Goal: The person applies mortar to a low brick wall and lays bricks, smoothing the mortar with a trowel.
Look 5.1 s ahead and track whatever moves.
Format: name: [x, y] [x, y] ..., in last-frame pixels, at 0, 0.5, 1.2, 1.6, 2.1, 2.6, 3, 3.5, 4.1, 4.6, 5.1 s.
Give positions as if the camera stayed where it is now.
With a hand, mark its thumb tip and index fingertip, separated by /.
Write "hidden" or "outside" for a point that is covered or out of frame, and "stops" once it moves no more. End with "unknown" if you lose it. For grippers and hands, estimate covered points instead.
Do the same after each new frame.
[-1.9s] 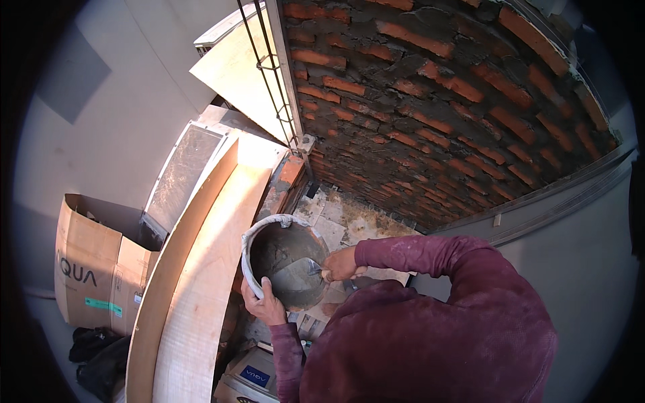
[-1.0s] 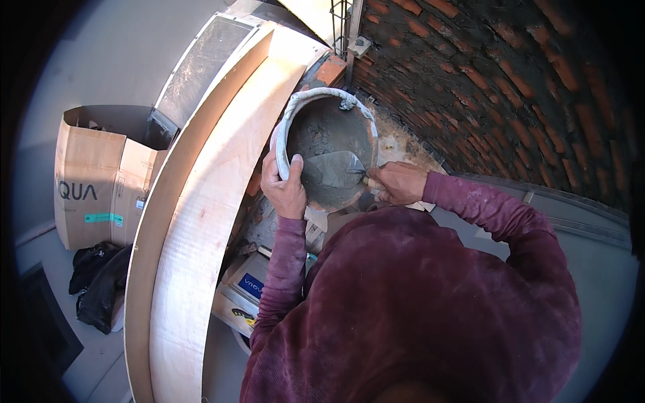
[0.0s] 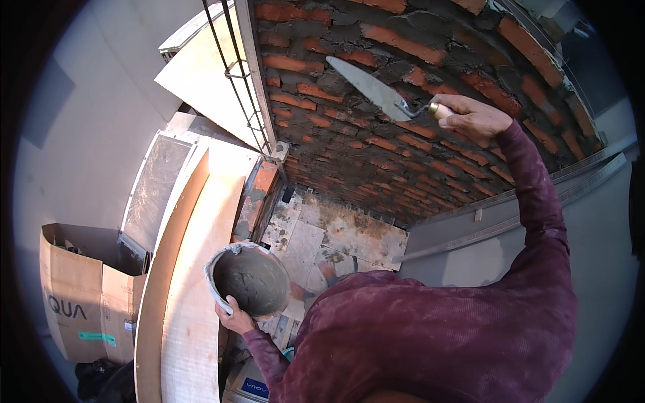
mortar bucket with white handle: [248, 282] [261, 270] [262, 297] [261, 313] [255, 288] [259, 279] [265, 293] [263, 290] [274, 263] [308, 276] [327, 266]
steel trowel with wooden handle: [388, 100] [378, 94] [334, 177] [310, 69] [332, 40] [410, 30] [323, 61] outside [331, 236] [329, 263] [335, 288]
left hand: [229, 297]/[221, 297] [237, 288]/[230, 287] [248, 319]/[234, 314] [249, 332]/[236, 327] [241, 314]/[227, 307] [245, 305]/[230, 297] [246, 312]/[233, 307] [244, 306]/[233, 299] [244, 272]/[233, 254] [277, 275]/[274, 256] [296, 269]/[289, 252]
right hand: [438, 121]/[432, 117] [412, 108]/[416, 114] [399, 190]/[391, 165] [397, 64]/[384, 79] [381, 50]/[381, 52] [455, 57]/[457, 46] [442, 55]/[419, 63] [462, 34]/[463, 21] [372, 249]/[372, 240] [342, 286]/[343, 283] [364, 304]/[360, 295]

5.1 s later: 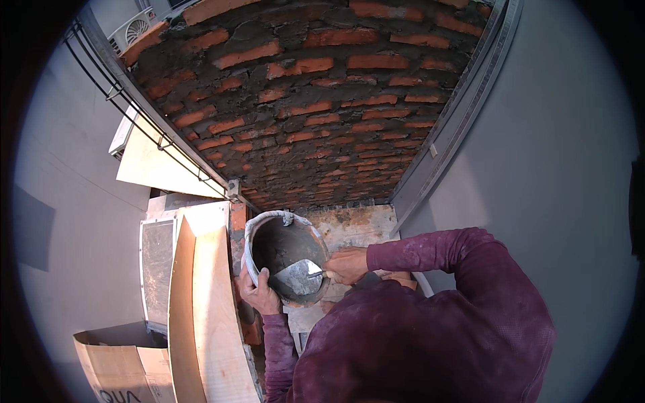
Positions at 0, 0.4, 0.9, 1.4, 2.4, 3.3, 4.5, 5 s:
mortar bucket with white handle: [286, 258] [276, 235] [267, 230] [289, 225] [280, 264] [294, 221] [265, 272] [257, 256]
steel trowel with wooden handle: [307, 275] [314, 234] [291, 138] [273, 86] [300, 128] [313, 217] [299, 263] [283, 240]
left hand: [261, 271]/[249, 260] [246, 264]/[237, 254] [247, 258]/[235, 253] [268, 247]/[258, 243] [267, 287]/[254, 285] [270, 234]/[262, 229] [245, 295]/[237, 291] [235, 285]/[227, 279]
right hand: [341, 277]/[334, 271] [353, 230]/[338, 223] [332, 110]/[326, 113] [310, 71]/[317, 70] [338, 109]/[336, 113] [338, 210]/[338, 204] [337, 252]/[330, 246] [324, 223]/[317, 215]

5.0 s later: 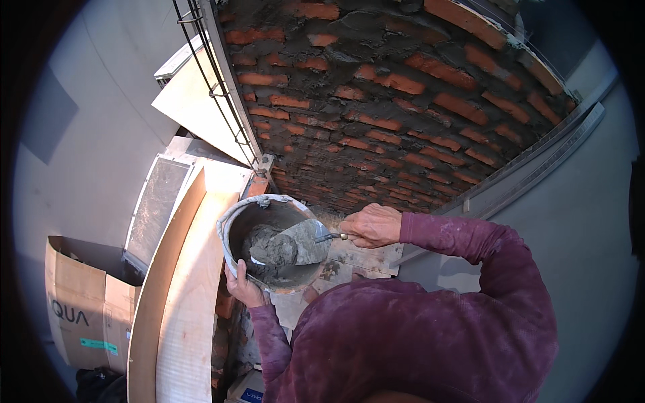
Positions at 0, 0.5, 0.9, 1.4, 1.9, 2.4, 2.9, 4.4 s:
mortar bucket with white handle: [274, 243] [293, 245] [311, 238] [303, 244] [285, 255] [287, 253] [308, 207] [279, 251]
steel trowel with wooden handle: [310, 241] [400, 103] [374, 119] [424, 94] [312, 155] [368, 167] [324, 210] [480, 53]
left hand: [241, 263]/[234, 253] [265, 260]/[254, 252] [282, 250]/[274, 242] [275, 256]/[265, 248] [260, 267]/[249, 259] [256, 257]/[254, 251] [273, 199]/[269, 187] [248, 265]/[241, 261]
right hand: [358, 242]/[354, 231] [434, 116]/[438, 121] [409, 122]/[412, 120] [461, 111]/[463, 107] [375, 124]/[378, 125] [420, 178]/[420, 168] [358, 223]/[360, 212] [518, 75]/[506, 77]

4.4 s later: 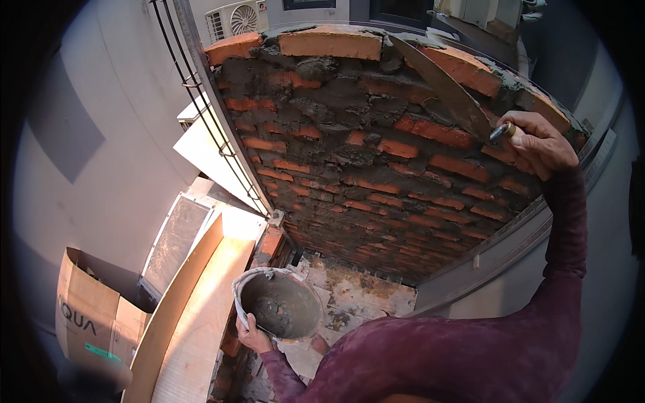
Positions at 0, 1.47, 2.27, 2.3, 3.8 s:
mortar bucket with white handle: [279, 305] [277, 308] [302, 312] [302, 315] [293, 284]
steel trowel with wooden handle: [466, 111] [361, 124] [509, 105] [510, 110] [308, 308]
left hand: [249, 315]/[244, 310] [247, 316]/[244, 311] [271, 321]/[264, 312] [272, 318]/[265, 310] [260, 265]/[261, 253]
right hand: [510, 131]/[499, 135] [405, 132]/[411, 131] [556, 134]/[537, 129] [557, 148]/[537, 139] [336, 333]/[339, 326]

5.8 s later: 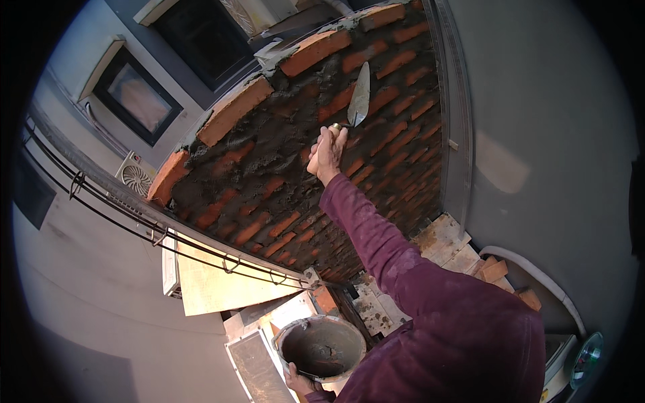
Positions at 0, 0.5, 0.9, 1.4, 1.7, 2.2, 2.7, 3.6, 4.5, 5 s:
mortar bucket with white handle: [321, 349] [315, 352] [315, 359] [318, 349] [316, 329] [289, 297] [302, 277] [383, 248] [316, 320] [311, 353]
steel trowel with wooden handle: [357, 107] [293, 135] [401, 149] [319, 222] [337, 118] [287, 287] [334, 283] [386, 274] [391, 106] [385, 97]
left hand: [291, 364]/[286, 359] [286, 371]/[284, 365] [287, 373]/[285, 369] [287, 363]/[285, 357] [283, 342]/[281, 334] [248, 300]/[247, 289] [263, 281]/[259, 271] [355, 241]/[353, 236] [286, 319]/[284, 314] [278, 362]/[279, 359]
right hand: [321, 131]/[330, 127] [274, 165]/[270, 162] [326, 161]/[343, 149] [327, 260]/[332, 250] [317, 167]/[323, 170] [328, 296]/[321, 287] [363, 291]/[357, 275] [409, 283]/[396, 293] [366, 139]/[383, 133] [364, 115]/[364, 121]

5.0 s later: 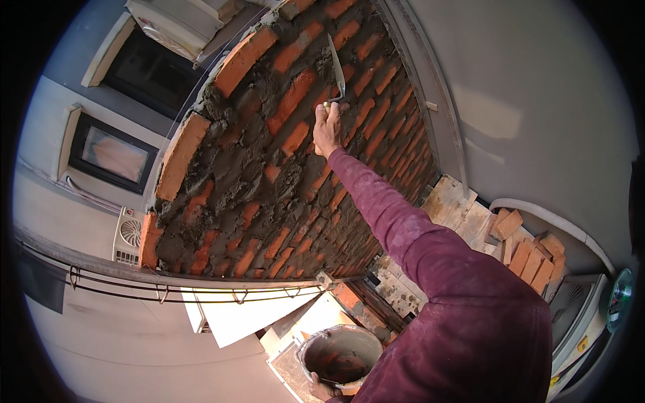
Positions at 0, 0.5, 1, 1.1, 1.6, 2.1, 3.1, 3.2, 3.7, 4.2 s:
mortar bucket with white handle: [341, 358] [329, 346] [341, 352] [339, 353] [337, 303] [349, 281] [403, 231] [414, 232] [397, 242] [336, 303]
steel trowel with wooden handle: [339, 81] [340, 149] [343, 127] [337, 161] [332, 281] [374, 269] [411, 243] [421, 251] [405, 266] [468, 148]
left hand: [311, 374]/[311, 370] [305, 365]/[305, 361] [308, 367]/[310, 364] [307, 368]/[309, 364] [299, 306]/[297, 299] [307, 291]/[302, 282] [396, 229]/[392, 237] [407, 227]/[402, 235] [361, 244]/[358, 237] [311, 315]/[312, 315]
right hand: [321, 108]/[324, 113] [350, 161]/[333, 161] [327, 161]/[337, 155] [327, 210]/[334, 198] [376, 285]/[371, 278] [414, 272]/[404, 263] [438, 257]/[433, 248] [443, 268]/[443, 265] [435, 272]/[421, 284] [439, 177]/[438, 161]

